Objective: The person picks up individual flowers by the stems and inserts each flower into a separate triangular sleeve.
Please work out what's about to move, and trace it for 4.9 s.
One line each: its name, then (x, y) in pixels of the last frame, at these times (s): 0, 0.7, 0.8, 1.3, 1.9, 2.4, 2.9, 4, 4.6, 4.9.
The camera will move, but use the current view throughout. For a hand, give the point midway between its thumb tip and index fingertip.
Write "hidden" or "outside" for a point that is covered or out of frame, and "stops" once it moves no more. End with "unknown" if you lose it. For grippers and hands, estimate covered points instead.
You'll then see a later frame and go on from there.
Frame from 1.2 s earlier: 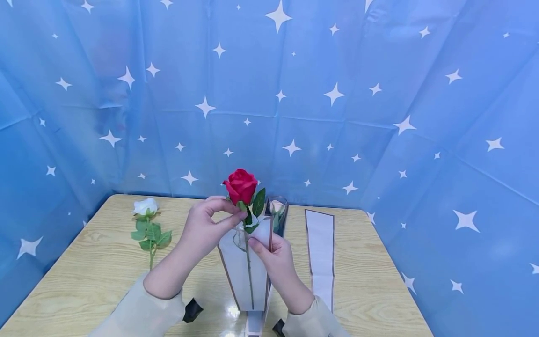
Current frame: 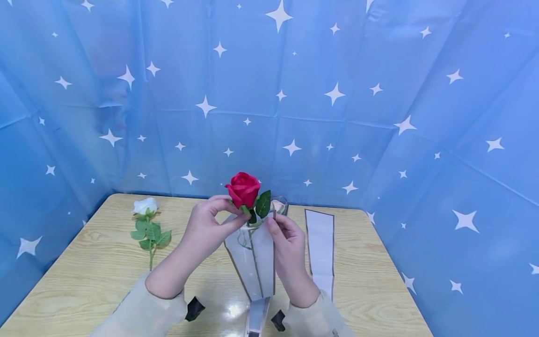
white triangular flower sleeve: (256, 274) (254, 272) (255, 272) (255, 271) (255, 270) (254, 269) (255, 269) (255, 267) (255, 267) (255, 263)
left hand: (253, 218) (253, 215) (253, 216) (253, 216) (251, 212) (256, 214) (258, 217) (261, 215) (261, 215) (258, 208)
right hand: (275, 218) (276, 217) (276, 217) (279, 217) (283, 215) (280, 216) (279, 215) (277, 212) (275, 212) (279, 207)

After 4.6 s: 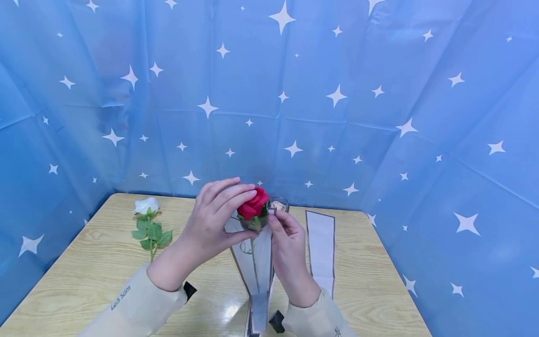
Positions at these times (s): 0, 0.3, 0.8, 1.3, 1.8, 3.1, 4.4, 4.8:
red rose: (253, 224) (252, 219) (252, 217) (254, 218) (254, 224) (256, 214) (248, 216) (253, 212)
white triangular flower sleeve: (256, 268) (257, 264) (256, 257) (255, 256) (255, 255) (260, 236) (239, 241) (246, 241)
left hand: (262, 216) (259, 209) (261, 205) (261, 204) (262, 206) (243, 200) (238, 220) (241, 238)
right hand: (277, 213) (280, 208) (285, 198) (285, 197) (284, 196) (288, 191) (268, 217) (272, 212)

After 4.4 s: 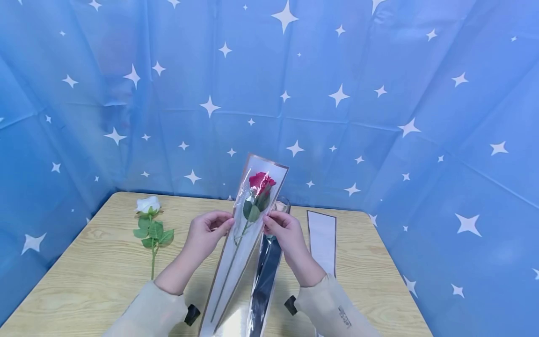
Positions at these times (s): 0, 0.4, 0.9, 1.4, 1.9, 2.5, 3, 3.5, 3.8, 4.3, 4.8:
red rose: (250, 215) (255, 212) (251, 209) (249, 217) (249, 224) (252, 229) stops
white triangular flower sleeve: (241, 241) (247, 241) (251, 243) (247, 252) (248, 258) stops
left hand: (239, 219) (242, 237) (250, 271) (248, 271) (250, 274) (253, 277) (250, 275) (245, 274) (228, 266) (174, 246) (154, 249)
right hand: (270, 217) (274, 211) (271, 204) (268, 215) (267, 225) (263, 234) (263, 238) (263, 236) (277, 239) (337, 245) (339, 250)

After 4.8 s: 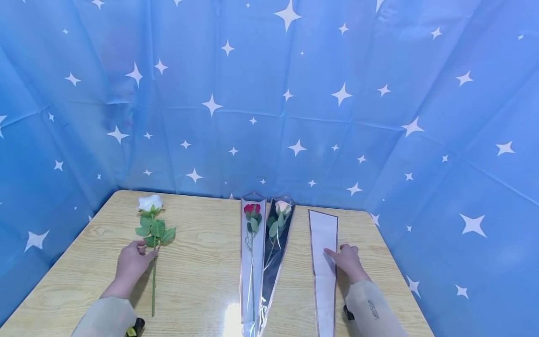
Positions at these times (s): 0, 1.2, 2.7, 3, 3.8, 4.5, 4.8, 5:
white rose: (155, 236) (152, 232) (178, 210) (182, 204) (192, 188) (191, 168) (181, 155) (169, 147)
white triangular flower sleeve: (324, 265) (329, 266) (299, 258) (296, 255) (279, 262) stops
left hand: (156, 248) (159, 247) (185, 227) (191, 225) (202, 212) (206, 193) (202, 180) (197, 173)
right hand: (341, 249) (339, 248) (316, 209) (310, 211) (286, 227) (276, 229) (274, 232) (273, 234)

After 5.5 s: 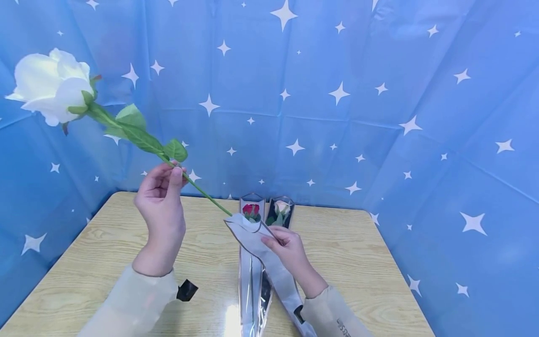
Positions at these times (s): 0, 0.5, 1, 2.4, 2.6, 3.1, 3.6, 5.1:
white rose: (149, 143) (172, 150) (206, 158) (229, 173) (230, 177) (225, 177) (234, 186) (244, 189)
white triangular flower sleeve: (275, 268) (270, 268) (265, 268) (257, 267) (257, 267) (256, 268) (253, 267) (248, 265)
left hand: (185, 167) (201, 176) (222, 184) (246, 200) (247, 202) (241, 195) (245, 203) (250, 202)

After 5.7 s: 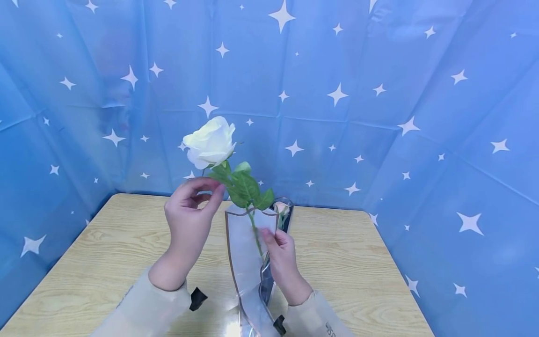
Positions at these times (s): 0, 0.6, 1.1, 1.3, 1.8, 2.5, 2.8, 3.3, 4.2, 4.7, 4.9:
white rose: (242, 189) (235, 196) (232, 195) (232, 195) (233, 196) (228, 195) (228, 194) (225, 194) (230, 198) (227, 198) (225, 197)
left hand: (228, 186) (226, 176) (223, 179) (224, 181) (223, 181) (218, 180) (215, 181) (212, 180) (219, 181) (215, 180) (213, 179)

